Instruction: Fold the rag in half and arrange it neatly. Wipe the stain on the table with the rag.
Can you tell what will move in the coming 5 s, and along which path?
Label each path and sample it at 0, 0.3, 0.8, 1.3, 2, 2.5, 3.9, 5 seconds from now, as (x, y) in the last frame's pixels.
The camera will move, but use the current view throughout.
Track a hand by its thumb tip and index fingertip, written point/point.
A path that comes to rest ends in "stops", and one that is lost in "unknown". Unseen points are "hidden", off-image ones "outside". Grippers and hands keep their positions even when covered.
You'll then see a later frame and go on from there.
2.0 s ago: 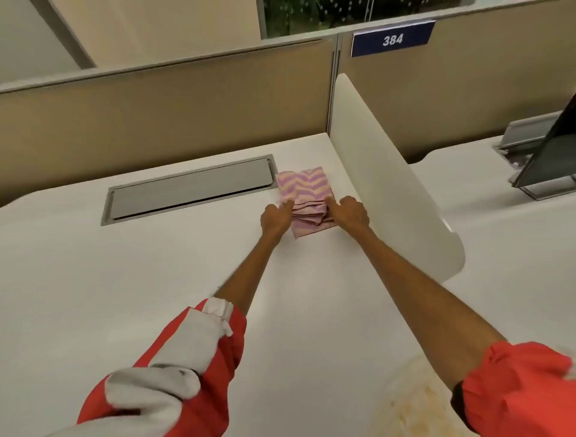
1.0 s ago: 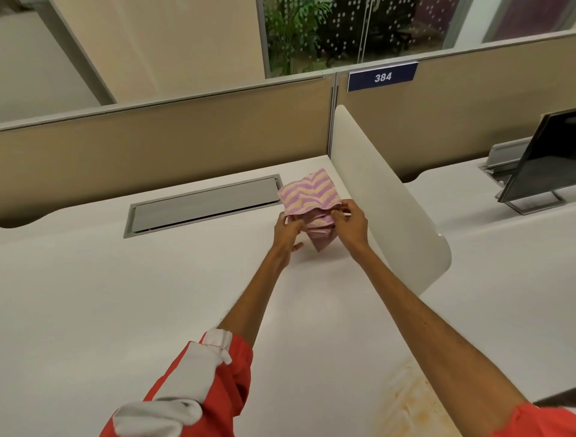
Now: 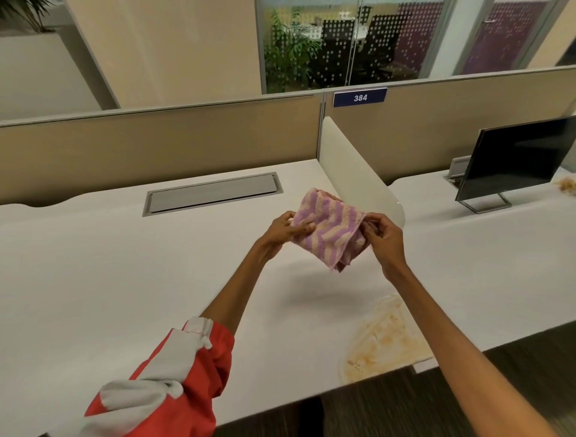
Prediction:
pink and purple zigzag rag: (330, 229) (325, 244) (328, 272) (327, 327) (314, 326) (313, 325) (337, 342) (368, 346)
left hand: (317, 224)/(306, 220) (313, 234)/(303, 228) (323, 257)/(313, 243) (319, 318)/(295, 289) (299, 312)/(286, 295) (268, 334)/(255, 314) (271, 336)/(257, 315) (309, 352)/(290, 328)
right hand: (362, 224)/(361, 218) (367, 238)/(359, 236) (331, 272)/(347, 242) (329, 313)/(336, 312) (291, 333)/(306, 302) (297, 329)/(303, 304) (323, 340)/(326, 317) (358, 349)/(353, 328)

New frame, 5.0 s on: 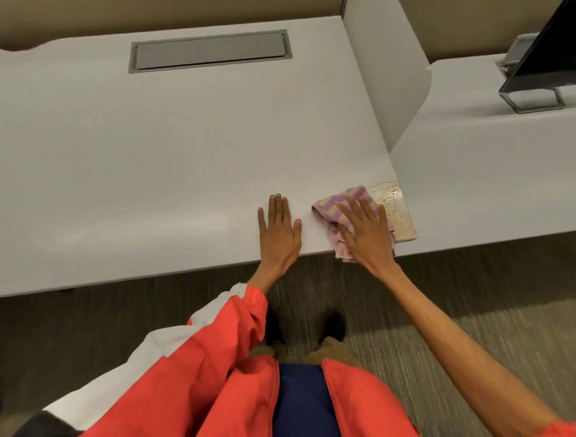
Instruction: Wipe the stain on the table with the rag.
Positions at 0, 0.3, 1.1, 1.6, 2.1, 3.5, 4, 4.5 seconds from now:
pink and purple zigzag rag: (354, 222) (356, 220) (364, 223) (377, 222) (373, 224) (407, 205) (395, 198) (386, 173)
left hand: (296, 221)/(281, 200) (303, 225)/(285, 203) (307, 228)/(290, 207) (308, 226)/(292, 207) (285, 230)/(272, 210) (325, 218)/(311, 198) (339, 214)/(326, 193) (340, 213)/(328, 192)
right hand: (343, 223)/(343, 205) (342, 224)/(341, 204) (352, 228)/(346, 209) (364, 230)/(356, 210) (362, 227)/(349, 213) (404, 213)/(387, 201) (387, 208)/(375, 194) (382, 178)/(366, 163)

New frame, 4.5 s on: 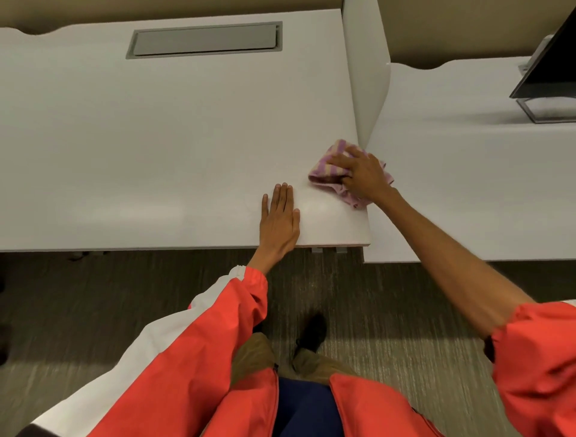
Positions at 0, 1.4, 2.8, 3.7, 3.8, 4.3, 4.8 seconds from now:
pink and purple zigzag rag: (349, 173) (355, 217) (374, 204) (377, 249) (375, 260) (375, 244) (358, 259)
left hand: (295, 209)/(286, 187) (294, 208)/(285, 186) (339, 208)/(325, 189) (341, 210)/(328, 190) (341, 211)/(329, 190) (340, 218)/(334, 194) (327, 224)/(339, 204)
right hand: (343, 178)/(331, 161) (349, 216)/(341, 200) (374, 195)/(367, 182) (377, 238)/(372, 233) (377, 247)/(372, 238) (375, 231)/(372, 224) (365, 254)/(369, 247)

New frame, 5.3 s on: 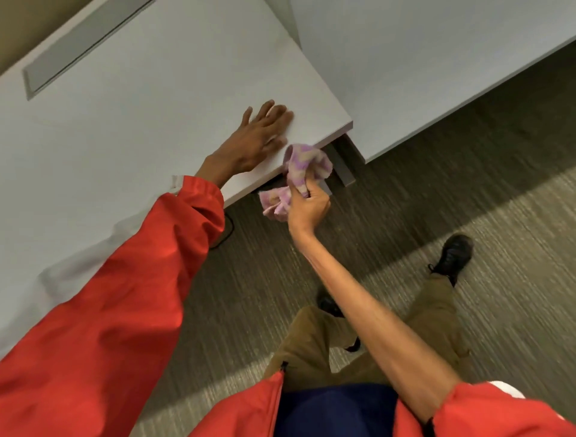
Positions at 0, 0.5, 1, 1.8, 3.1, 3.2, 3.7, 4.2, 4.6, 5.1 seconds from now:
pink and purple zigzag rag: (298, 178) (286, 181) (329, 159) (288, 178) (328, 129) (317, 142) (312, 91) (299, 76) (282, 130) outside
left hand: (282, 137)/(287, 112) (282, 135)/(287, 108) (275, 142)/(290, 114) (265, 140)/(268, 116) (229, 164)/(226, 139) (228, 164)/(223, 139) (221, 139)/(210, 117) (205, 125)/(193, 108) (199, 123)/(192, 106) outside
right hand: (291, 182)/(289, 183) (286, 179)/(292, 170) (335, 149)/(340, 142) (297, 168)/(300, 151) (312, 126)/(317, 95) (285, 151)/(279, 134) (274, 90)/(263, 86) (266, 82)/(257, 77) (238, 154)/(231, 160) outside

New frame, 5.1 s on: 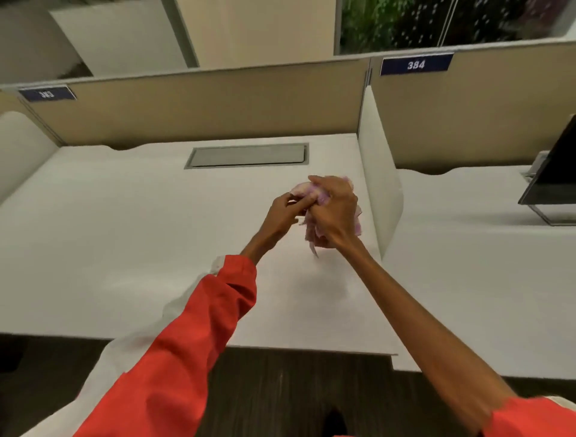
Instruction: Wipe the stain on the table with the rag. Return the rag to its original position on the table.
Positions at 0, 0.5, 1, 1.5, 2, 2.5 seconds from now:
pink and purple zigzag rag: (328, 213) (293, 78) (299, 105) (315, 136) (321, 156) (320, 158)
left hand: (314, 197)/(314, 197) (271, 62)/(280, 56) (285, 83)/(292, 81) (312, 127)/(313, 124) (316, 156)/(313, 149) (316, 160)/(307, 142)
right hand: (313, 190)/(312, 183) (305, 49)/(316, 23) (309, 88)/(313, 86) (320, 125)/(331, 118) (322, 145)/(338, 139) (324, 151)/(328, 143)

